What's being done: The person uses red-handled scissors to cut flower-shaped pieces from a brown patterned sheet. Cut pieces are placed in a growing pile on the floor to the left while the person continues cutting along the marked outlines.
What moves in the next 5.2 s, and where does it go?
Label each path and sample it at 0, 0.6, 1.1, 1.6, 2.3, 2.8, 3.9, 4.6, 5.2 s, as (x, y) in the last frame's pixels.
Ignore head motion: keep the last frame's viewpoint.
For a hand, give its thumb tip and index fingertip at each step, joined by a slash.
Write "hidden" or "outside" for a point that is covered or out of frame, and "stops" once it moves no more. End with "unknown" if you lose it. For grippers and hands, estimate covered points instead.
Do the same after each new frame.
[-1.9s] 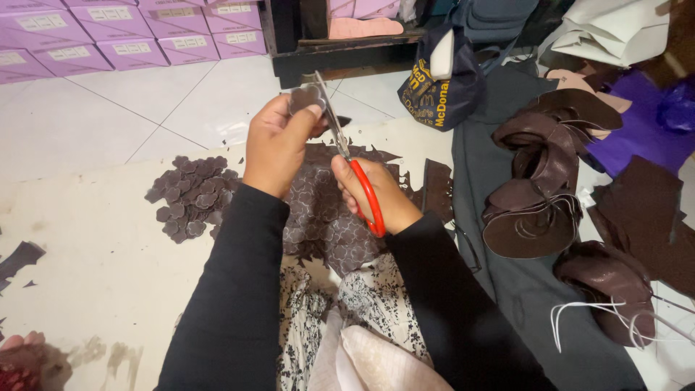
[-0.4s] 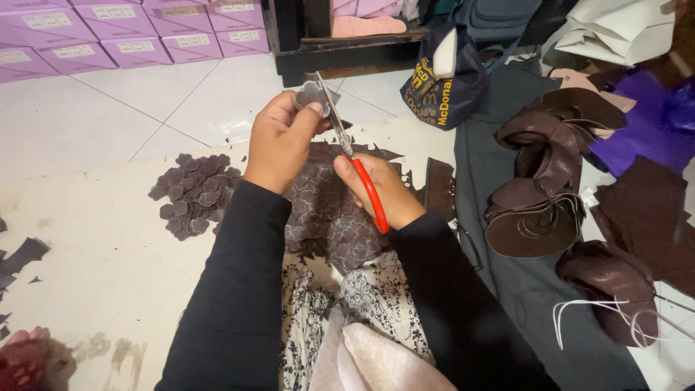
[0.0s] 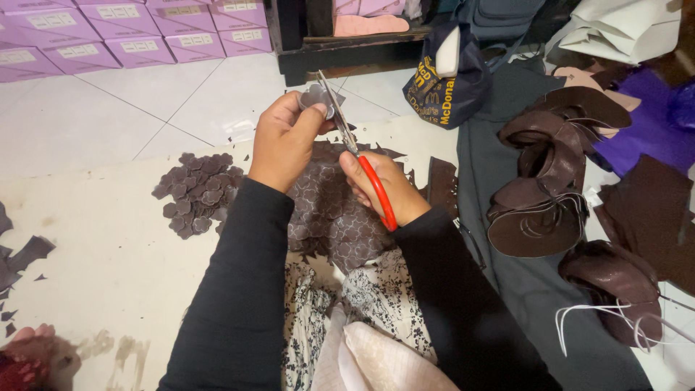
red-handled scissors: (356, 152) (341, 144) (338, 133) (348, 142) (362, 141) (370, 143) (421, 130) (475, 83) (517, 48)
small brown flower cutout: (318, 100) (298, 93) (301, 82) (313, 93) (326, 93) (334, 96) (380, 80) (423, 108) (451, 77)
left hand: (320, 106)/(328, 107) (302, 90)/(311, 98) (302, 80)/(312, 96) (311, 91)/(319, 103) (330, 91)/(336, 100) (338, 105)/(346, 104) (390, 75)/(391, 85) (439, 120)/(425, 116) (449, 85)/(443, 87)
right hand: (344, 156)/(356, 184) (330, 149)/(341, 181) (323, 133)/(336, 171) (336, 145)/(347, 179) (352, 142)/(360, 178) (360, 145)/(364, 175) (415, 132)/(418, 171) (442, 105)/(444, 100) (477, 70)/(465, 75)

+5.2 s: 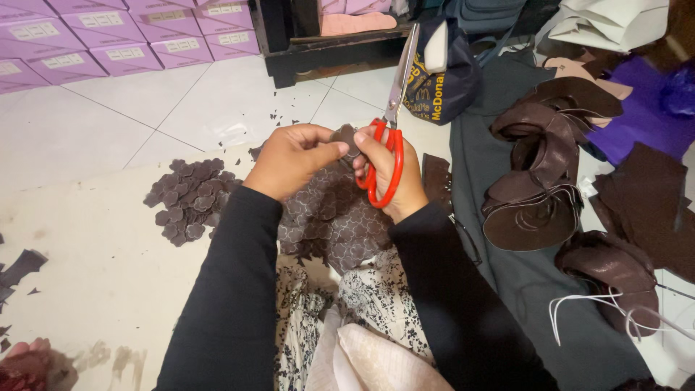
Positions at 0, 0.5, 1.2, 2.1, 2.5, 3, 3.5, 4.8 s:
red-handled scissors: (389, 119) (384, 104) (366, 137) (377, 127) (363, 123) (379, 116) (372, 125) (335, 167)
small brown flower cutout: (346, 141) (347, 123) (213, 142) hidden hidden hidden hidden hidden
brown strip with flower outlines: hidden hidden (336, 171) (320, 149) (302, 130) (286, 121) (291, 135) (265, 134)
left hand: (342, 149)/(343, 146) (338, 122)/(343, 124) (213, 137)/(225, 132) (291, 152)/(293, 145) (281, 137)/(268, 105) (297, 130)/(306, 135) (323, 145)/(324, 151) (305, 132)/(302, 124)
right hand: (362, 136)/(359, 137) (350, 124)/(356, 120) (350, 154)/(355, 150) (357, 127)/(353, 135) (329, 148)/(344, 141) (345, 141)/(355, 136) (339, 143)/(352, 143) (322, 171)/(330, 190)

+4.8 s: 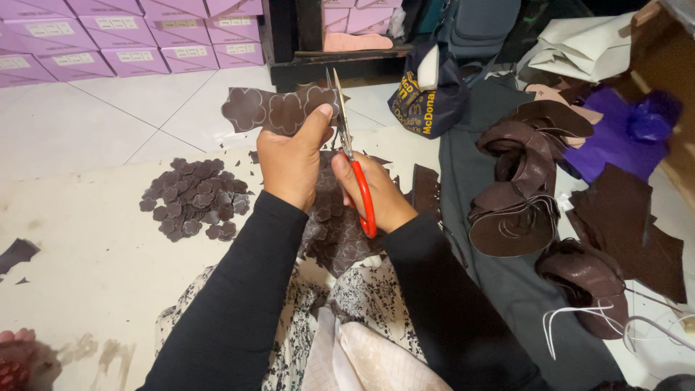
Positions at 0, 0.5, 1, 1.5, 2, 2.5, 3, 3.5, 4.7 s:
brown strip with flower outlines: (280, 110) (277, 110) (270, 99) (268, 94) (268, 94) (270, 95) (269, 97) (276, 104) (293, 121)
left hand: (324, 110)/(320, 103) (321, 109)/(321, 103) (316, 105)/(313, 97) (313, 106)/(306, 95) (312, 112)/(306, 94) (313, 115)/(305, 91) (309, 118)/(303, 98) (317, 119)/(314, 119) (327, 112)/(331, 110)
right hand: (338, 157)/(341, 181) (338, 156)/(340, 183) (342, 158)/(353, 185) (342, 160)/(359, 188) (340, 164)/(355, 187) (343, 164)/(353, 187) (339, 165)/(355, 190) (340, 167)/(353, 188) (340, 150)/(345, 179)

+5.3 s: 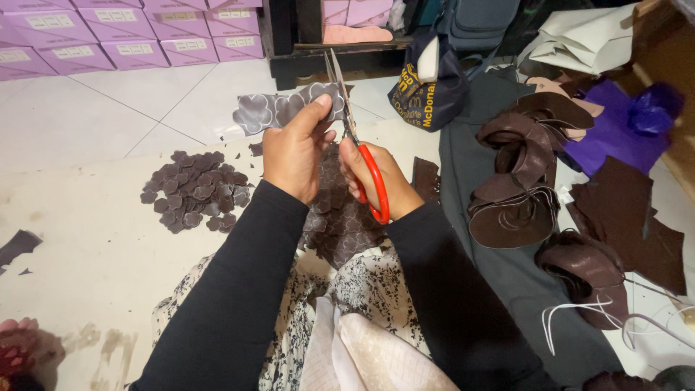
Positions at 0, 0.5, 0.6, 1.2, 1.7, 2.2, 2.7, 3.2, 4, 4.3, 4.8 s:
brown strip with flower outlines: (289, 109) (282, 108) (277, 106) (270, 94) (294, 69) (306, 68) (310, 65) (311, 67) (328, 62) (319, 55) (325, 67)
left hand: (321, 101)/(326, 103) (317, 103)/(320, 105) (314, 104)/(317, 104) (308, 113)/(305, 105) (307, 110)/(308, 88) (313, 110)/(308, 69) (318, 109)/(310, 64) (317, 111)/(311, 68) (307, 96)/(301, 74) (314, 98)/(317, 99) (313, 101)/(315, 103)

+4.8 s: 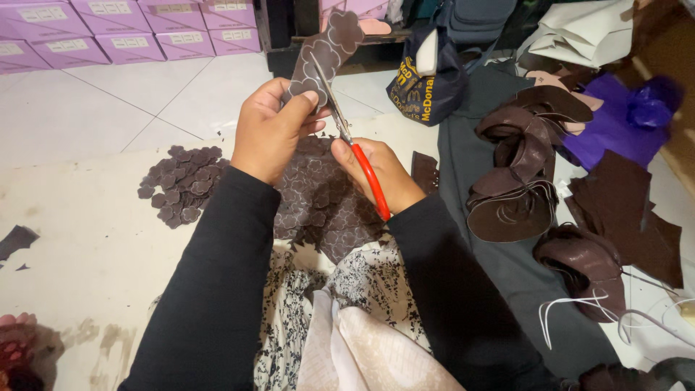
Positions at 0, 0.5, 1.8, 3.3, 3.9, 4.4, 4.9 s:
red-handled scissors: (350, 141) (347, 144) (320, 124) (329, 125) stops
left hand: (310, 93)/(312, 96) (304, 95)/(307, 94) (292, 84)/(296, 87) (299, 75)/(307, 68) (298, 78)/(300, 82) stops
right hand: (337, 143)/(351, 171) (334, 150)/(357, 175) (311, 121)/(315, 152) (319, 126)/(321, 154) (322, 129)/(326, 156) (321, 123)/(331, 155) (324, 125)/(333, 155)

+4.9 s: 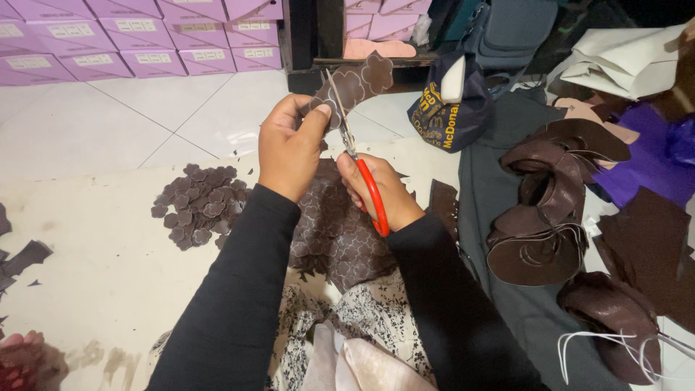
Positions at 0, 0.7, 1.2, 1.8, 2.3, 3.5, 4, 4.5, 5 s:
brown strip with flower outlines: (349, 87) (345, 88) (354, 97) (345, 107) (358, 96) (362, 109) (356, 118) (352, 121) (340, 118)
left hand: (324, 107)/(326, 114) (319, 107)/(321, 112) (321, 114)/(323, 119) (313, 117)/(314, 122) (327, 109)/(334, 105) (328, 106)/(336, 104) (331, 109)/(337, 112) (323, 108)/(334, 105) (312, 104)/(324, 96)

